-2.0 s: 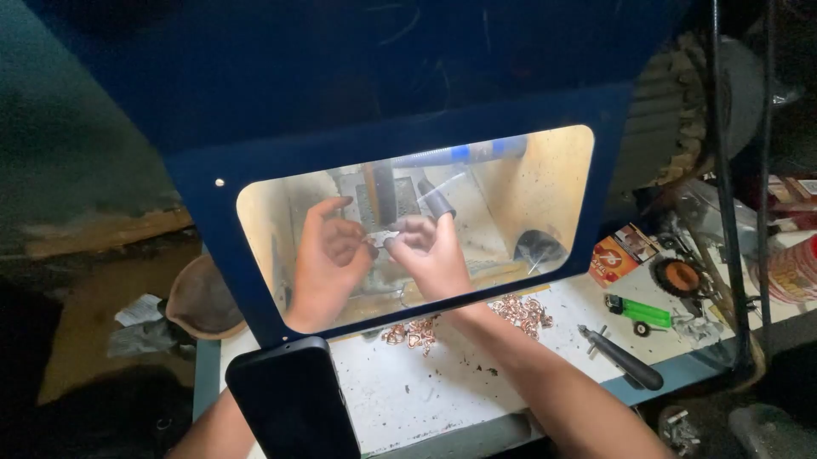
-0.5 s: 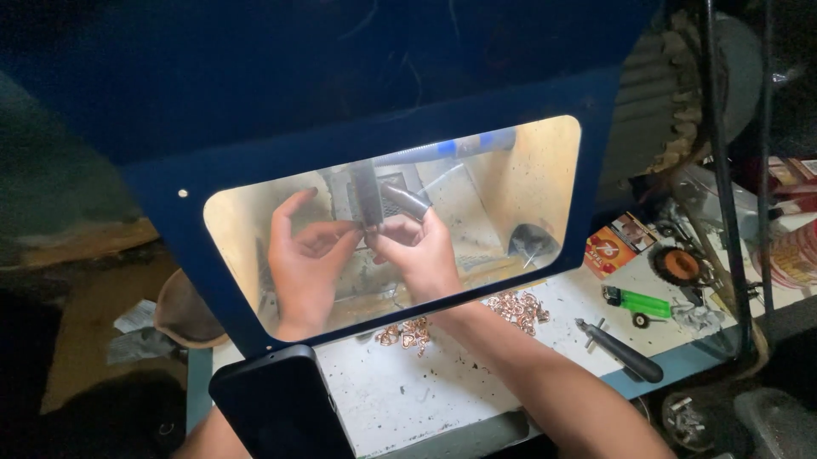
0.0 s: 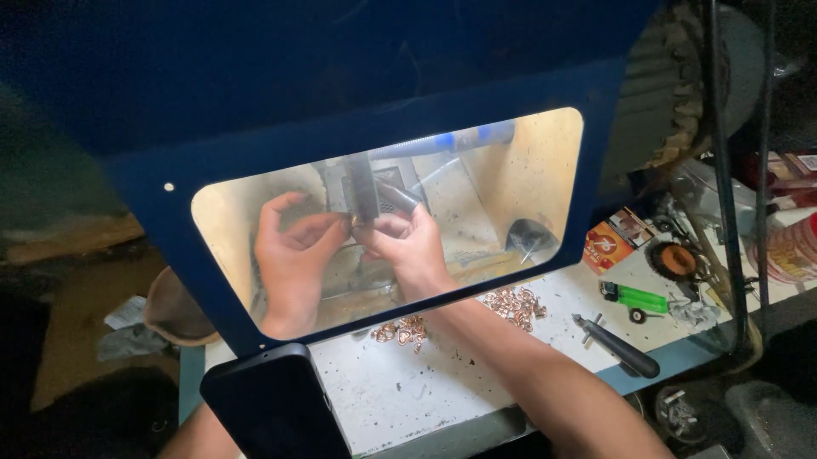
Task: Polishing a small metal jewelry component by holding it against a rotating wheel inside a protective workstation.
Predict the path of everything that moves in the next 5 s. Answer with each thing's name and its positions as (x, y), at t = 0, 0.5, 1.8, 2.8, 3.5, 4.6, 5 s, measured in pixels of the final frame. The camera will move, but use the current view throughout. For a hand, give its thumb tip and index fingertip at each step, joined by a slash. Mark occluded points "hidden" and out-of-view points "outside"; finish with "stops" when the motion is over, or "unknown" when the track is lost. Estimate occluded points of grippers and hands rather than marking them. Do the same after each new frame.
black smartphone: (274, 408) (274, 408) (274, 408) (280, 416) (143, 441) (181, 307) (182, 309)
small copper jewelry piece: (354, 226) (360, 229) (368, 239) (386, 226) (388, 232) stops
left hand: (347, 219)/(304, 192) (351, 220)/(320, 198) (355, 240)/(342, 208) (273, 332)/(297, 300) (215, 431)/(10, 447) (224, 278)/(145, 265) (237, 272)/(146, 264)
right hand: (350, 230)/(376, 195) (368, 223)/(383, 202) (363, 252)/(360, 260) (385, 233)/(383, 248) (382, 241)/(378, 255) (385, 242)/(383, 260) (383, 243)/(385, 261)

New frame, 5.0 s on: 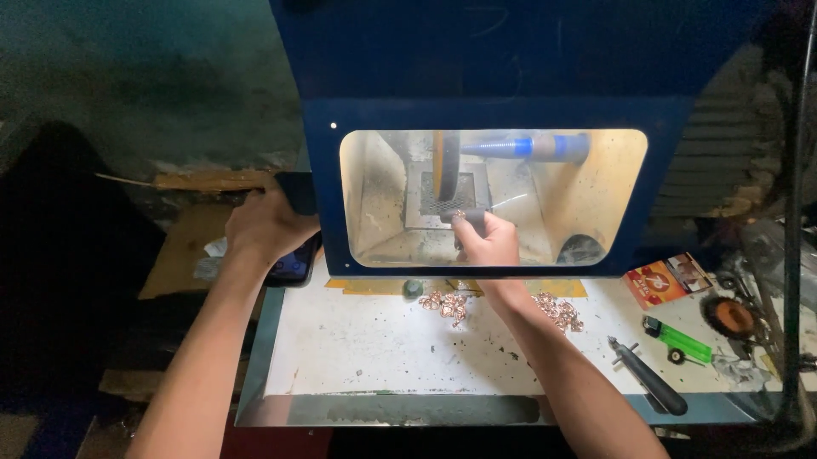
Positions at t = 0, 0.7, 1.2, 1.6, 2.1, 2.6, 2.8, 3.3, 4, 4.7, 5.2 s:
black smartphone: (291, 229) (288, 228) (213, 293) (197, 218) (311, 145) (326, 151) (323, 155) (326, 173) (326, 173) hidden hidden
small copper jewelry piece: (458, 213) (458, 215) (453, 220) (452, 222) (456, 222) (446, 222) (447, 221) (449, 221) (452, 219) (445, 210) (443, 203)
small dark pad: hidden hidden hidden hidden hidden hidden hidden (312, 128) (278, 143) (415, 235) (430, 206)
left hand: (338, 211)/(273, 192) (323, 205)/(268, 199) (262, 278)/(261, 278) (268, 203)/(120, 155) (338, 115)/(277, 100) (351, 118)/(288, 101) (354, 135)/(284, 98) (330, 124)/(314, 118) (287, 148)/(282, 138) (418, 255)/(418, 229) (434, 210)/(440, 198)
right hand: (452, 217)/(450, 233) (450, 218)/(449, 237) (450, 230)/(461, 252) (452, 230)/(460, 253) (446, 224)/(448, 242) (434, 223)/(435, 242) (434, 226)/(435, 242) (437, 224)/(438, 242) (448, 225)/(450, 243) (443, 215)/(448, 234) (439, 201)/(445, 224)

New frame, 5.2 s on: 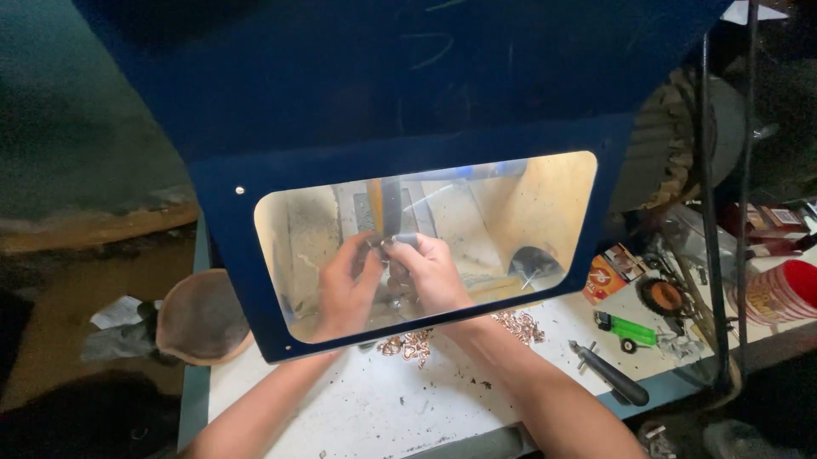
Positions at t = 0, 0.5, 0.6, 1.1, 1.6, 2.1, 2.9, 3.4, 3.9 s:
small copper jewelry piece: (384, 242) (392, 242) (388, 239) (388, 263) (388, 264) (386, 262) (384, 242) (384, 243) (382, 254)
left hand: (375, 250)/(380, 233) (381, 249)/(386, 234) (380, 247)/(385, 234) (380, 267)/(375, 247) (379, 270)/(381, 262) (379, 262)/(381, 257) (373, 248)/(377, 233) (372, 247)/(378, 232) (377, 259)/(375, 238)
right hand: (381, 243)/(392, 269) (389, 239)/(402, 265) (386, 239)/(400, 266) (384, 266)/(396, 290) (381, 271)/(388, 288) (387, 270)/(410, 290) (384, 238)/(390, 263) (383, 238)/(389, 263) (379, 255)/(387, 282)

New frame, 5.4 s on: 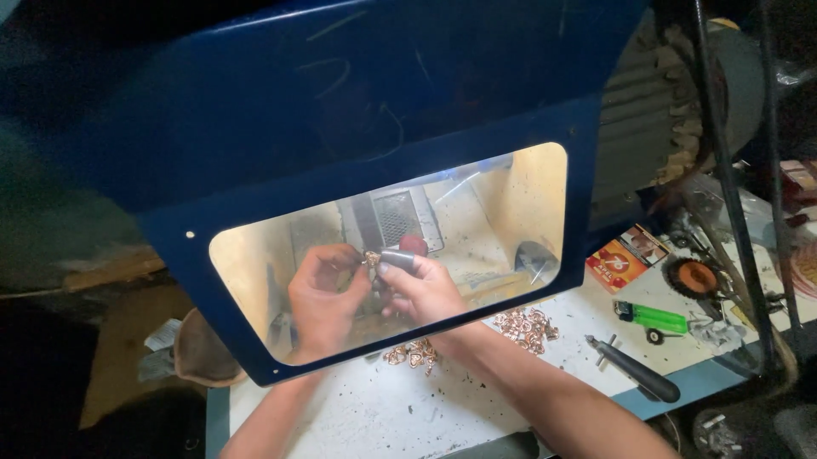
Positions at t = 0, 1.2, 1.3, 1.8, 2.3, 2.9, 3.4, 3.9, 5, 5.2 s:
small copper jewelry piece: (371, 259) (357, 256) (362, 264) (376, 257) (360, 249) (372, 282) (371, 281) (370, 282) (395, 296) hidden
left hand: (369, 271)/(353, 265) (353, 264)/(342, 262) (356, 270)/(350, 276) (363, 258)/(355, 249) (355, 257)/(346, 251) (365, 294)/(346, 283) (364, 295)/(340, 280) (362, 293)/(332, 274) (383, 295)/(369, 271) (386, 297)/(380, 276)
right hand: (373, 267)/(368, 260) (357, 263)/(359, 279) (360, 271)/(360, 285) (378, 256)/(372, 264) (360, 253)/(359, 271) (388, 279)/(368, 281) (378, 280)/(368, 280) (377, 280)/(369, 280) (407, 297)/(422, 305) (462, 307)/(470, 319)

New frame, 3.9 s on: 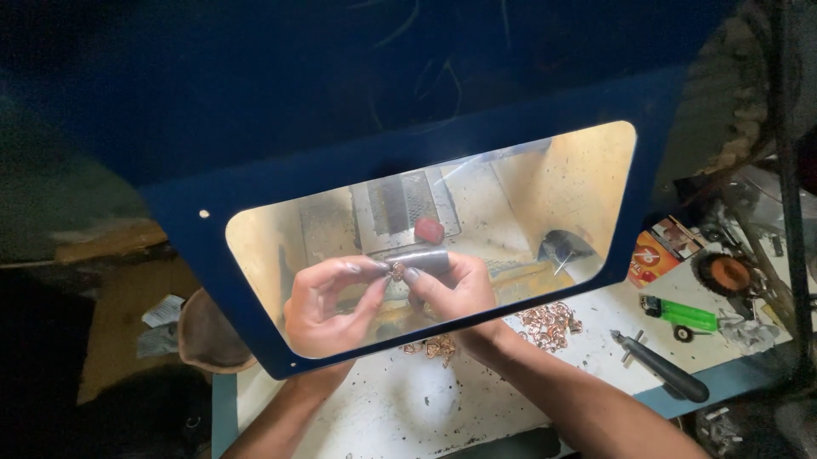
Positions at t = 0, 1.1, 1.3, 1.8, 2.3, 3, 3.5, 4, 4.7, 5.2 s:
small copper jewelry piece: (397, 272) (419, 286) hidden hidden hidden hidden hidden hidden hidden hidden
small copper jewelry piece: hidden hidden hidden hidden hidden (393, 261) (387, 245) (395, 240) (388, 242) (379, 234)
left hand: (388, 283)/(358, 262) (406, 284)/(394, 258) (408, 286)/(403, 263) (392, 274)/(390, 256) (389, 276)/(389, 258) (390, 271)/(386, 255) (387, 251)/(373, 234) (391, 245)/(377, 230) (383, 237)/(356, 240) (378, 239)/(347, 245)
right hand: (404, 269)/(393, 268) (431, 287)/(447, 296) (490, 300)/(498, 313) (508, 342)/(520, 340) (461, 356)/(470, 356) (386, 259)/(388, 234) (380, 259)/(388, 229) (393, 247)/(406, 213) (388, 236)/(407, 216) (379, 238)/(404, 219)

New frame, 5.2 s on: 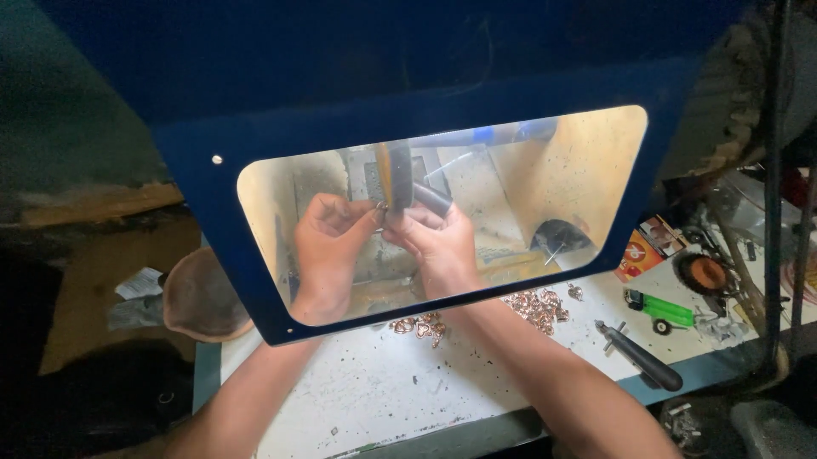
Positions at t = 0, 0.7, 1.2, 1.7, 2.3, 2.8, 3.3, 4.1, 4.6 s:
small copper jewelry piece: (382, 209) (397, 217) (396, 216) (395, 218) (386, 215) (393, 224) (395, 219) (390, 226) (391, 215)
left hand: (380, 215)/(349, 218) (390, 217)/(373, 211) (389, 216)/(371, 208) (392, 226)/(365, 219) (380, 216)/(357, 211) (391, 231)/(364, 217) (389, 228)/(365, 198) (381, 232)/(370, 176) (387, 212)/(345, 164)
right hand: (383, 212)/(408, 196) (399, 225)/(410, 210) (395, 224)/(417, 194) (396, 230)/(427, 184) (374, 217)/(417, 180) (391, 231)/(430, 183) (398, 222)/(426, 180) (388, 229)/(421, 179) (389, 217)/(424, 175)

